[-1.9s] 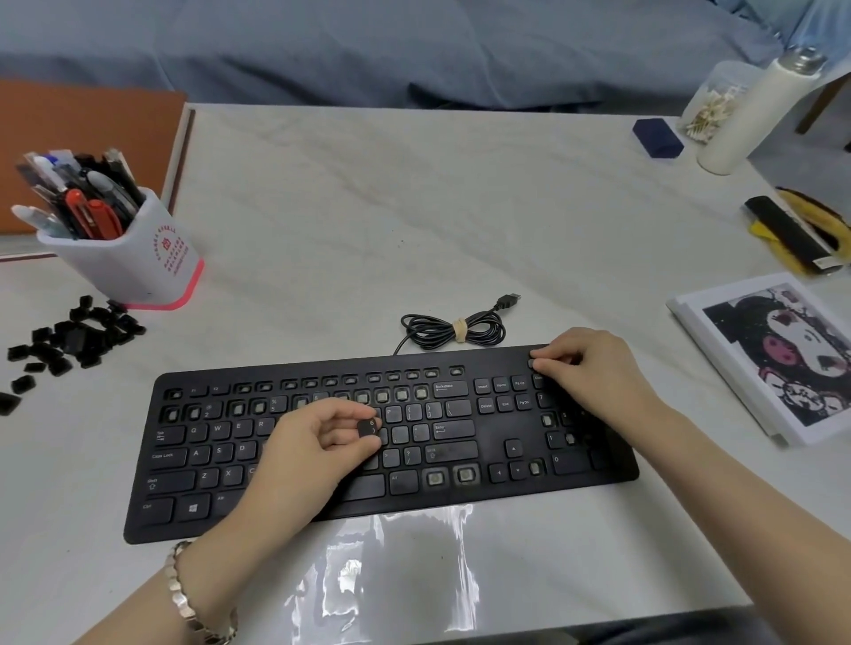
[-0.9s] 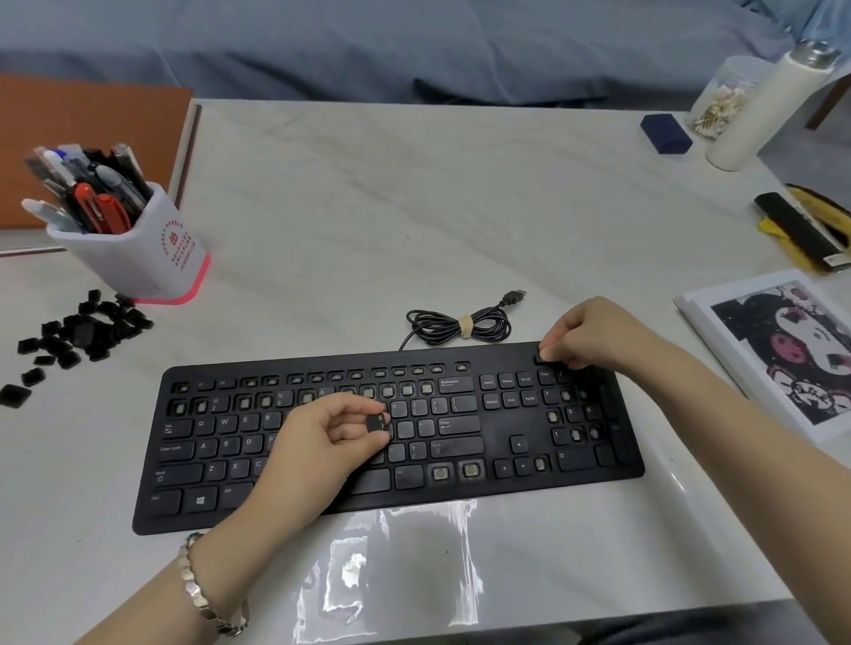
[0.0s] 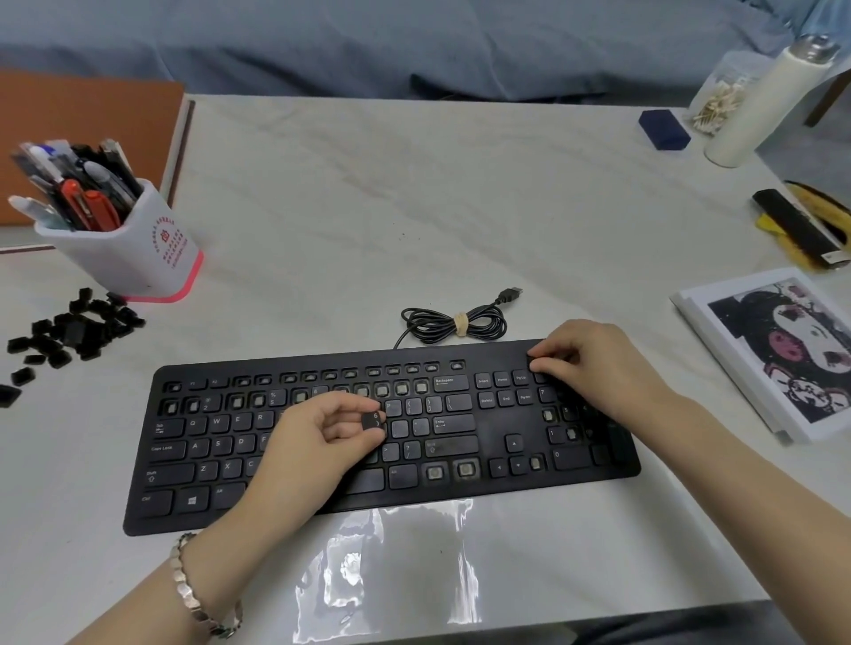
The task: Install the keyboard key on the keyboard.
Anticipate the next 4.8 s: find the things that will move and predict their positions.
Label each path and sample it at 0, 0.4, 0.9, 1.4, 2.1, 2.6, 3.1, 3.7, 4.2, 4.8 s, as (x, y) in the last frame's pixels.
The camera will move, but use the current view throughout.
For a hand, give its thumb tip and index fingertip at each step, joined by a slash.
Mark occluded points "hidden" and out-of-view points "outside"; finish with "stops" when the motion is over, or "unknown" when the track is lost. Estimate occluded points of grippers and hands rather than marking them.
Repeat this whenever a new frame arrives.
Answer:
black number keycap: (371, 420) (371, 419) (369, 421) (369, 420) (369, 420) (370, 420) (379, 418) (353, 422) (329, 426) (341, 425)
left hand: (382, 433)/(383, 409) (382, 434)/(383, 410) (381, 435)/(381, 409) (379, 435)/(380, 412) (380, 434)/(381, 411) (381, 434)/(383, 411) (390, 431)/(394, 410) (344, 423)/(358, 409) (322, 422)/(327, 408) (333, 431)/(346, 411)
right hand: (528, 360)/(524, 352) (529, 364)/(523, 351) (540, 355)/(533, 342) (540, 353)/(531, 348) (538, 354)/(530, 350) (542, 357)/(535, 353) (545, 365)/(538, 353) (488, 390)/(484, 372) (341, 442)/(331, 416) (357, 426)/(330, 404)

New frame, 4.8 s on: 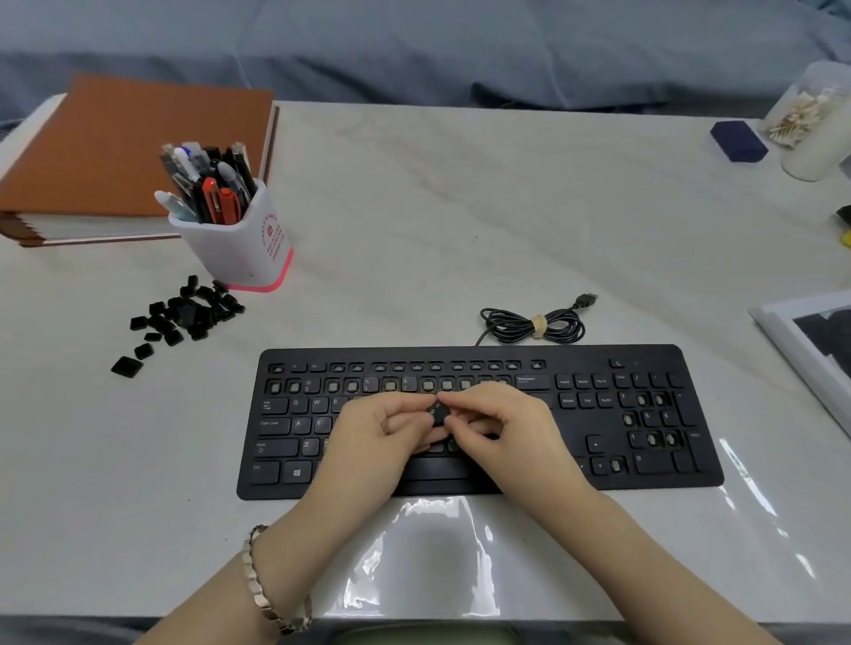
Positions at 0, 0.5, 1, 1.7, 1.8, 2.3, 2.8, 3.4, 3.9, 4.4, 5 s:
black number keycap: (439, 412) (444, 420) (455, 378) (449, 382) (450, 382) (447, 382) hidden hidden hidden hidden (448, 383)
wide black keycap: (126, 366) (126, 366) (126, 366) (126, 366) (126, 366) (126, 366) (136, 368) (119, 393) (138, 394) (268, 413) (419, 406)
left hand: (430, 418)/(448, 400) (429, 428)/(444, 417) (380, 413)/(358, 361) (380, 416)/(360, 367) (380, 417)/(359, 365) (382, 416)/(361, 370) (150, 371)/(140, 345) (85, 381)/(102, 377) (131, 409)/(117, 374) (252, 418)/(245, 420) (422, 419)/(415, 406)
right hand: (450, 415)/(428, 393) (445, 431)/(430, 407) (447, 382)/(442, 364) (443, 383)/(437, 367) (444, 381)/(439, 365) (450, 399)/(447, 385) (300, 374)/(285, 373) (205, 330)/(196, 326) (216, 334)/(210, 330) (257, 399)/(255, 401) (422, 417)/(421, 405)

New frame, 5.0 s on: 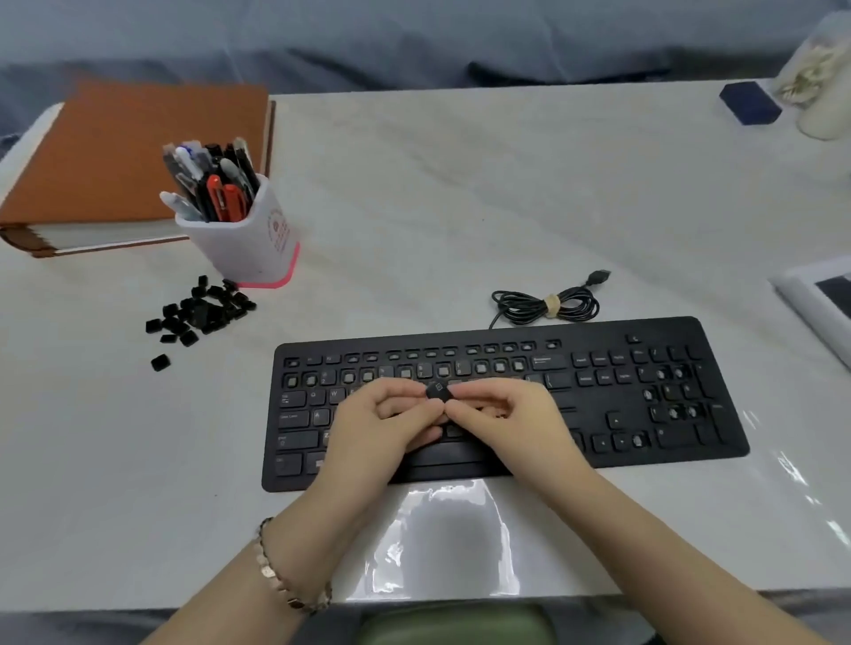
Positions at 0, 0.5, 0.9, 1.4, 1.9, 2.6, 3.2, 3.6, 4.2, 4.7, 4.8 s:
wide black keycap: (437, 392) (486, 419) (563, 437) (542, 447) stops
small black function keycap: hidden hidden hidden hidden hidden (575, 407) (542, 417) (526, 420) (493, 391) stops
left hand: (441, 405)/(433, 393) (469, 415)/(475, 418) (482, 436)/(487, 401) (486, 461)/(510, 428) (482, 477)/(522, 435) (488, 424)/(505, 389) (543, 420)/(548, 369) (530, 426)/(534, 381) (509, 416)/(513, 386) (441, 412)/(443, 391) (439, 416)/(443, 391)
right hand: (440, 403)/(439, 391) (471, 435)/(471, 405) (559, 457)/(550, 430) (545, 464)/(534, 438) (552, 452)/(546, 423) (569, 415)/(554, 382) (540, 425)/(536, 368) (535, 412)/(504, 380) (501, 412)/(493, 401) (481, 391)/(487, 362) (485, 385)/(487, 368)

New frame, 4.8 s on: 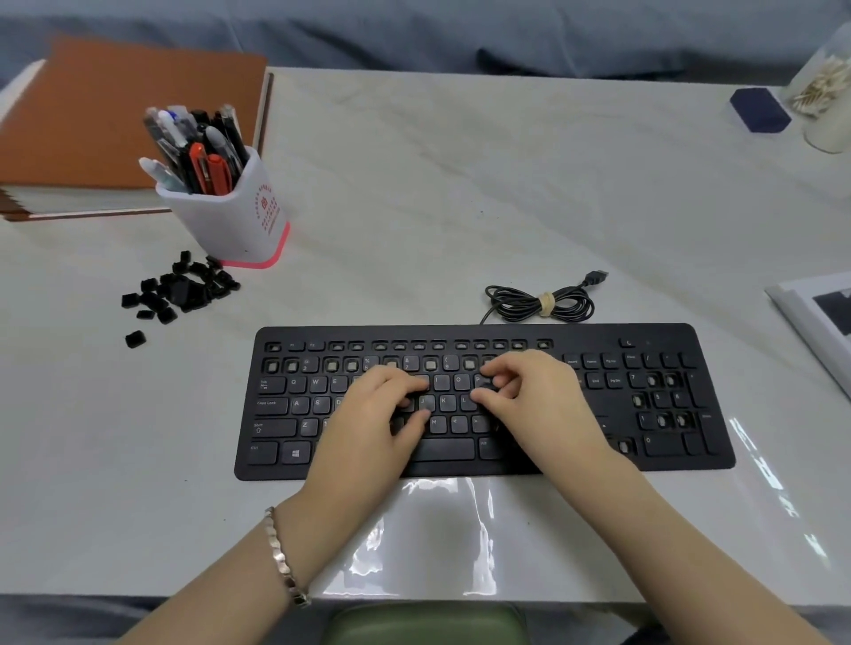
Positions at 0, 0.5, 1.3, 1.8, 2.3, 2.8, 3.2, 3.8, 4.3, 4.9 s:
small black function keycap: (482, 387) (483, 385) (488, 392) (512, 336) (500, 342) (501, 341) hidden hidden hidden hidden
black number keycap: (134, 339) (134, 339) (134, 339) (134, 339) (134, 339) (134, 339) (134, 339) (134, 378) (112, 383) (126, 357)
left hand: (422, 410)/(428, 385) (480, 399)/(492, 356) (481, 394)/(486, 376) (427, 388)/(404, 346) (425, 388)/(402, 347) (423, 390)/(405, 350) (209, 342)/(201, 311) (155, 370)/(155, 369) (129, 381)/(141, 366) (152, 367)/(133, 336)
right hand: (471, 381)/(475, 364) (479, 394)/(483, 379) (476, 406)/(473, 386) (509, 336)/(505, 331) (499, 340)/(494, 335) (509, 360)/(499, 351) (401, 346)/(389, 338) (218, 289)/(213, 280) (222, 280)/(203, 282) (204, 286)/(196, 296)

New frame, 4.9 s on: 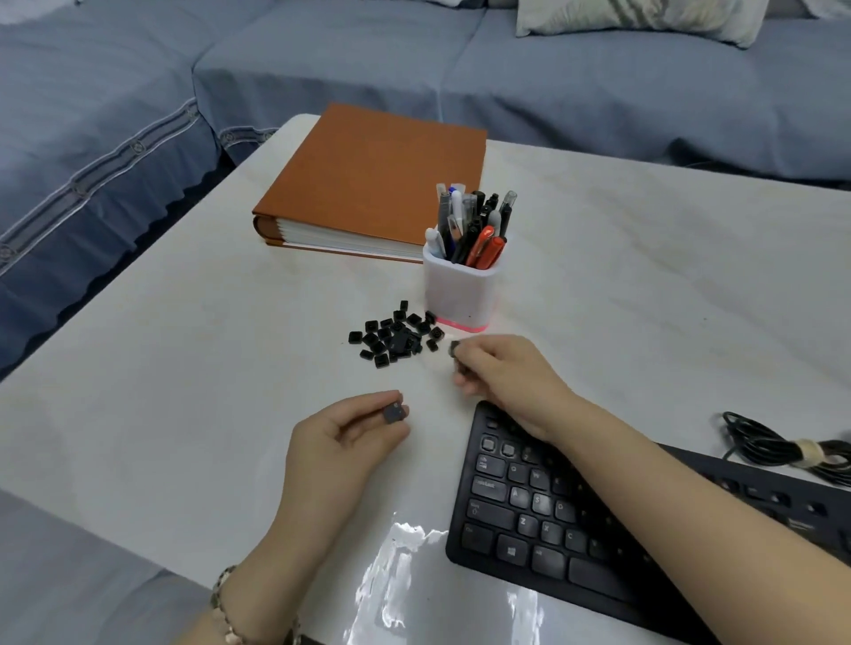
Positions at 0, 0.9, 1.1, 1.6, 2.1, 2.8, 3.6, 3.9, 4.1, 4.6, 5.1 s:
black number keycap: (394, 414) (620, 515) (676, 539) (708, 545) (680, 488) (670, 489) (674, 494) (674, 493) (671, 492) (667, 491) (664, 491)
small black function keycap: (456, 351) hidden hidden hidden hidden hidden hidden hidden hidden hidden (797, 535)
left hand: (407, 426)/(402, 394) (628, 520)/(623, 525) (653, 531)/(661, 535) (687, 534)/(692, 543) (619, 451)/(601, 404) (626, 456)/(612, 409) (636, 459)/(616, 411) (634, 459)/(616, 410) (643, 462)/(616, 412) (669, 470)/(621, 423) (651, 451)/(621, 413)
right hand: (449, 351)/(448, 363) (663, 544)/(674, 538) (657, 563)/(691, 550) (689, 555)/(688, 534) (664, 480)/(654, 454) (655, 480)/(644, 458) (658, 489)/(645, 462) (666, 507)/(672, 510) (657, 476)/(652, 470) (754, 479)/(728, 450) (773, 535)/(758, 507)

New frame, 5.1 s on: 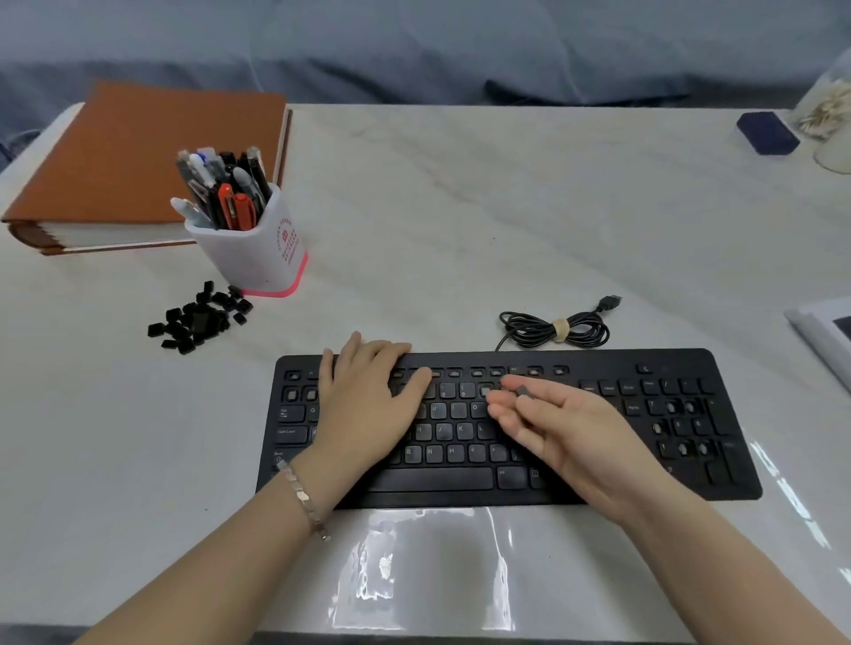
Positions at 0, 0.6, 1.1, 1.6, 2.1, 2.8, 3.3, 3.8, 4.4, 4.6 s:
small black function keycap: (523, 392) (503, 402) (532, 386) (555, 373) (510, 354) (495, 370) stops
left hand: (428, 360)/(413, 335) (424, 384)/(410, 331) (422, 384)/(408, 332) (422, 383)/(408, 343) (419, 385)/(405, 355) stops
right hand: (508, 399)/(494, 379) (494, 406)/(487, 381) (505, 393)/(490, 389) (537, 369)/(543, 354) (508, 355)/(502, 343) (498, 368)/(494, 368) (504, 381)/(489, 361) (500, 380)/(494, 367) (521, 395)/(511, 363) (527, 385)/(522, 365)

